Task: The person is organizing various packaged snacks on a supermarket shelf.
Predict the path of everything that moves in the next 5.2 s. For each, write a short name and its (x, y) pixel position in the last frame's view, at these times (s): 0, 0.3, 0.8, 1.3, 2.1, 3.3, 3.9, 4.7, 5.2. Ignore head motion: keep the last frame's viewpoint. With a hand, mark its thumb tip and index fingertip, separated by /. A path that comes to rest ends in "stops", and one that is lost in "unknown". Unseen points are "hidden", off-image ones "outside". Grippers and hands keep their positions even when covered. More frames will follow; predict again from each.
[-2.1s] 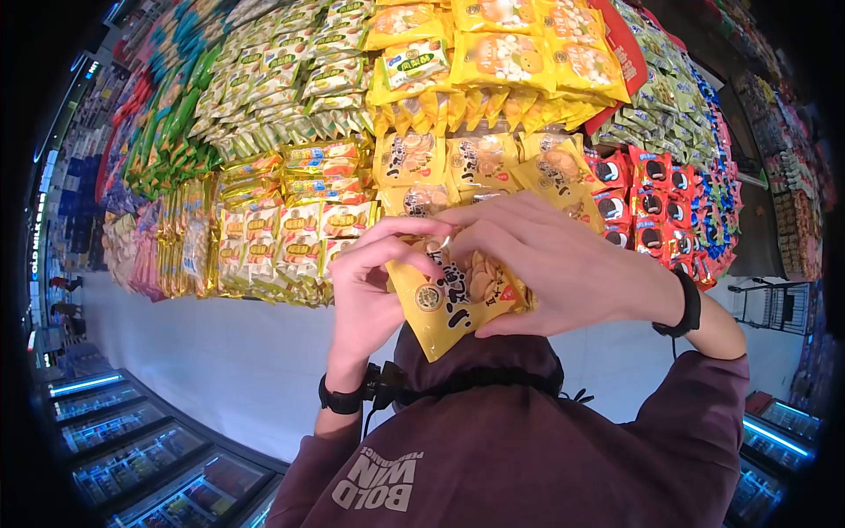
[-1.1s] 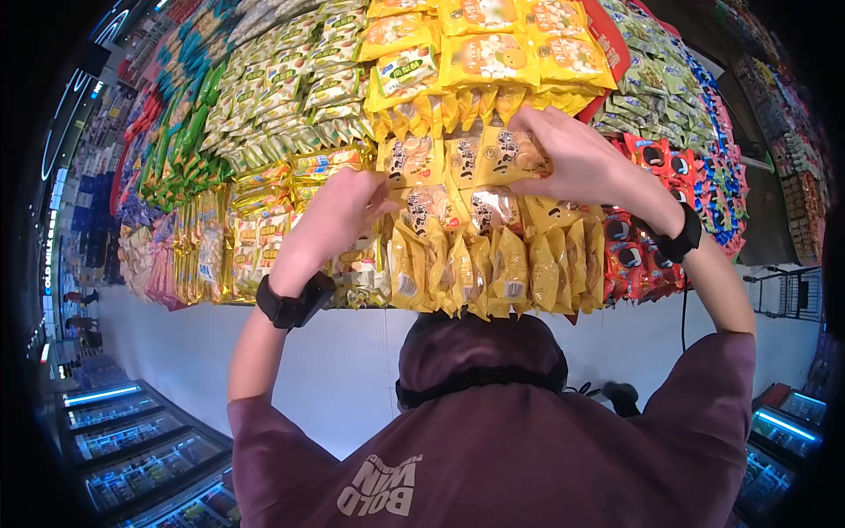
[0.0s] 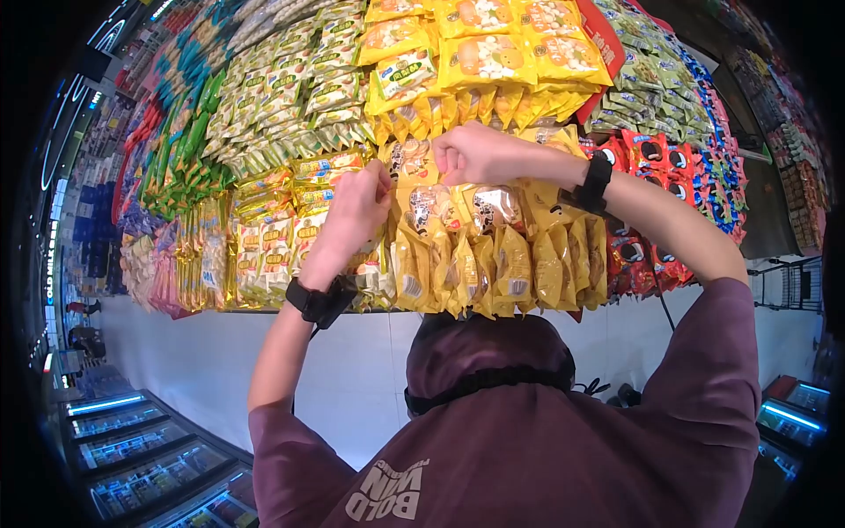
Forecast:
yellow cookie packet: (429, 210) (429, 210) (429, 210) (429, 210) (429, 210) (435, 208) (456, 200) (459, 158) (421, 161)
left hand: (388, 194)/(383, 187) (389, 194)/(387, 188) (378, 193)/(378, 186) (391, 193)/(387, 182) (404, 192)/(417, 169) (422, 188)/(434, 167) (421, 187)/(435, 167) (399, 178)/(413, 154) (408, 187)/(405, 163)
right hand: (446, 184)/(449, 168) (441, 181)/(431, 168) (464, 169)/(445, 167) (465, 173)/(434, 167) (461, 189)/(450, 191) (448, 196)/(463, 199) (452, 179)/(488, 170) (466, 130)/(496, 125) (446, 168)/(446, 142)

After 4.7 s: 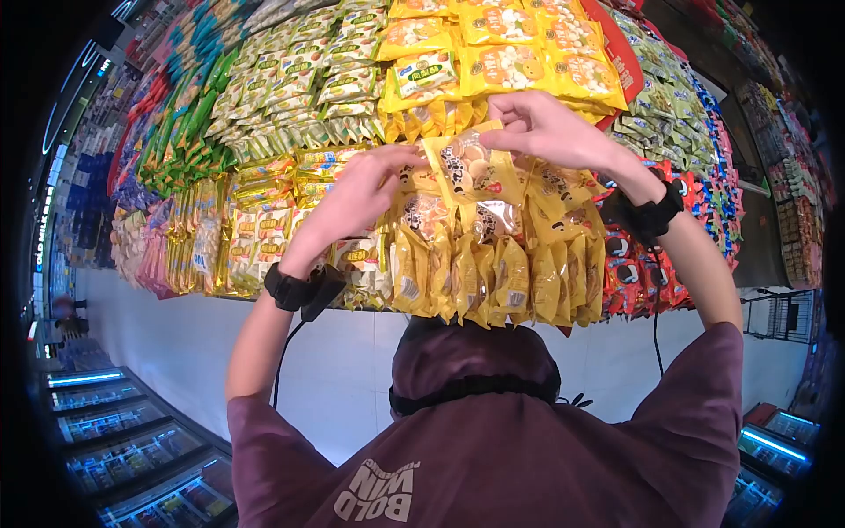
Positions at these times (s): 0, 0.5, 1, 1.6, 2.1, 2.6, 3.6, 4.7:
yellow cookie packet: (471, 166) (431, 166) (428, 200) (430, 206) (432, 207) (442, 213) stops
yellow cookie packet: (500, 154) (500, 154) (500, 154) (500, 154) (500, 154) (494, 157) (482, 163) (493, 170)
left hand: (407, 179)/(423, 156) (415, 190)/(414, 165) (400, 203)/(398, 170) (396, 205)/(406, 178) (393, 203)/(403, 175) (409, 190)/(399, 166) (386, 192)/(402, 170) (439, 195)/(447, 167)
right hand: (482, 139)/(512, 138) (456, 174)/(459, 148) (444, 218)/(445, 181) (442, 224)/(433, 186) (445, 210)/(455, 190) (450, 204)/(423, 169) (462, 199)/(458, 175) (497, 200)/(471, 136)

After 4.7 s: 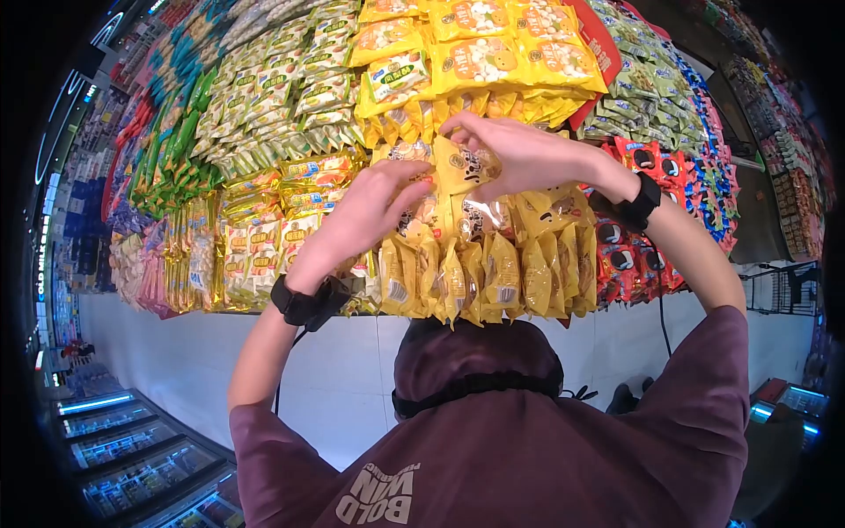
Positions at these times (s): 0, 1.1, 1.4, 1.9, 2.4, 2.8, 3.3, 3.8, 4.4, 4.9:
yellow cookie packet: (467, 166) (439, 162) (459, 183) (478, 167) stops
yellow cookie packet: (544, 149) (544, 149) (544, 149) (544, 149) (544, 149) (544, 149) (544, 149) (541, 160) (538, 151) (470, 154)
left hand: (421, 196)/(427, 167) (397, 131)/(413, 145) (421, 141)/(432, 153) (420, 210)/(427, 161) unknown
right hand: (479, 196)/(448, 133) (468, 127)/(471, 104) (481, 197)/(454, 142) (487, 196)/(477, 156) (475, 178)/(456, 142) (479, 183)/(459, 151) (492, 179)/(471, 149) (544, 167)/(525, 146) (565, 160)/(539, 145) (499, 190)/(489, 154)

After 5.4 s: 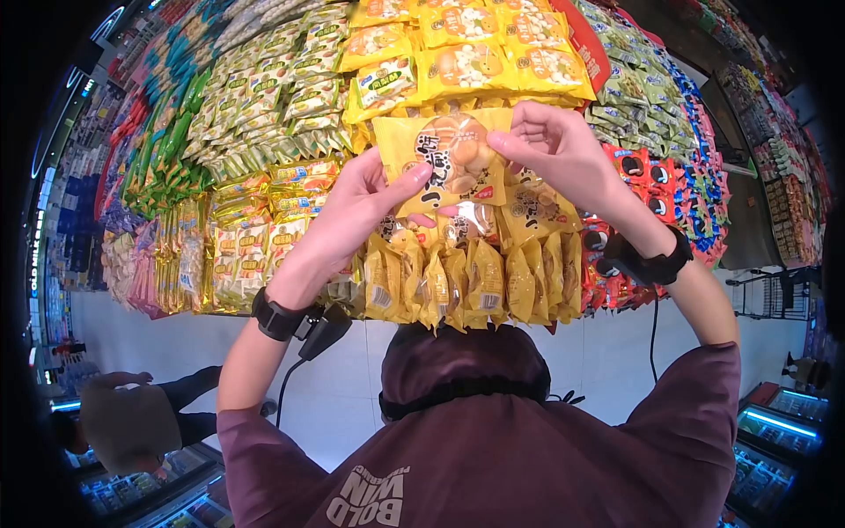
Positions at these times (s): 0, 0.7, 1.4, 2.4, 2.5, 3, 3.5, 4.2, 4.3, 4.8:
yellow cookie packet: (446, 160) (444, 187) (440, 197) (440, 200) (454, 221) (522, 174) (572, 163) (535, 163) (528, 162) (521, 163)
yellow cookie packet: (537, 205) (537, 205) (537, 205) (537, 205) (537, 205) (537, 205) (554, 215) (561, 215) (560, 215) (556, 220)
left hand: (423, 161)/(437, 162) (418, 194)/(436, 168) (382, 194)/(441, 167) (445, 195)/(439, 180) (451, 210)/(444, 189) (483, 185)/(470, 175) (548, 213)/(533, 184) (546, 239)/(557, 203) (552, 238)/(560, 202) (562, 240)/(555, 204)
right hand: (492, 134)/(506, 146) (489, 202)/(477, 167) (486, 246)/(486, 241) (470, 224)/(470, 157) (470, 255)/(458, 194) (533, 218)/(518, 148) (587, 189)/(577, 151) (547, 178)/(528, 149) (543, 179)/(522, 155) (533, 179)/(518, 154)

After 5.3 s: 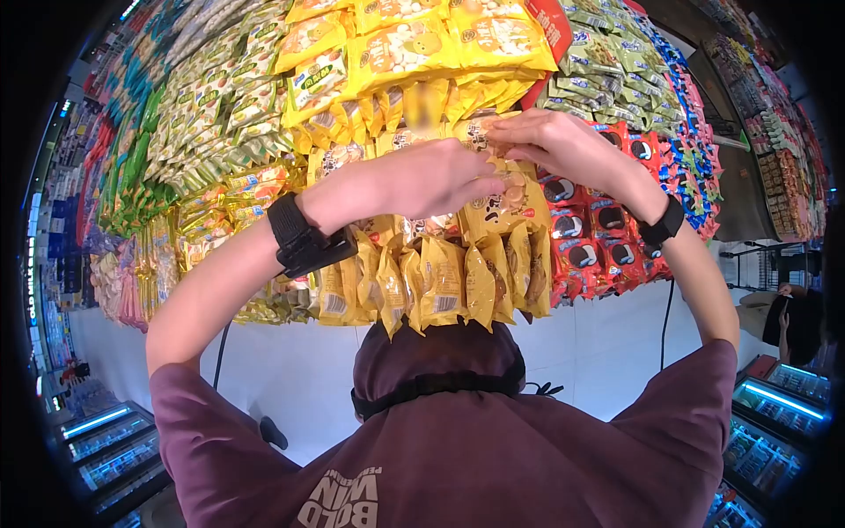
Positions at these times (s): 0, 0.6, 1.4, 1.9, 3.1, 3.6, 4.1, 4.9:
green and white pineapple cake packet: (319, 78) (319, 78) (319, 78) (319, 78) (290, 68) (188, 287) (193, 288) (179, 293)
left hand: (502, 196)/(490, 180) (432, 177)/(429, 164) (335, 234)/(337, 217) (295, 277)/(295, 240) (186, 299)/(189, 287) (182, 295)/(195, 280) (187, 299)/(180, 276) (169, 294)/(166, 265)
right hand: (516, 156)/(497, 135) (508, 169)/(489, 148) (424, 205)/(409, 184) (390, 201)/(381, 182) (275, 99)/(263, 67) (179, 312)/(160, 281) (191, 298)/(180, 278) (185, 318)/(164, 298)

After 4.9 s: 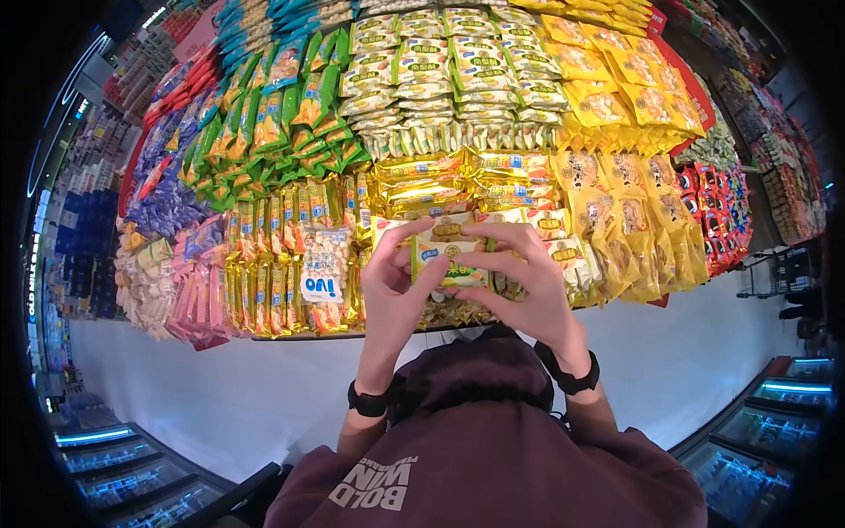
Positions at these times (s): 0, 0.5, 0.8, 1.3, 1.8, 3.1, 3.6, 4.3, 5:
green and white pineapple cake packet: (450, 261) (465, 261) (461, 260) (461, 267) (453, 249) (461, 260) (458, 252) (461, 233) (455, 262)
left hand: (444, 259)/(430, 220) (457, 282)/(448, 266) (460, 283)/(455, 261) (462, 283)/(448, 254) (447, 260)/(441, 252) (453, 276)/(449, 246) (457, 274)/(452, 259) (453, 267)/(448, 234) (417, 246)/(415, 249)
right hand: (469, 293)/(462, 258) (471, 274)/(474, 237) (474, 274)/(475, 233) (467, 274)/(465, 239) (472, 260)/(478, 225) (471, 274)/(470, 247) (471, 268)/(478, 223) (468, 265)/(460, 245) (487, 240)/(468, 250)

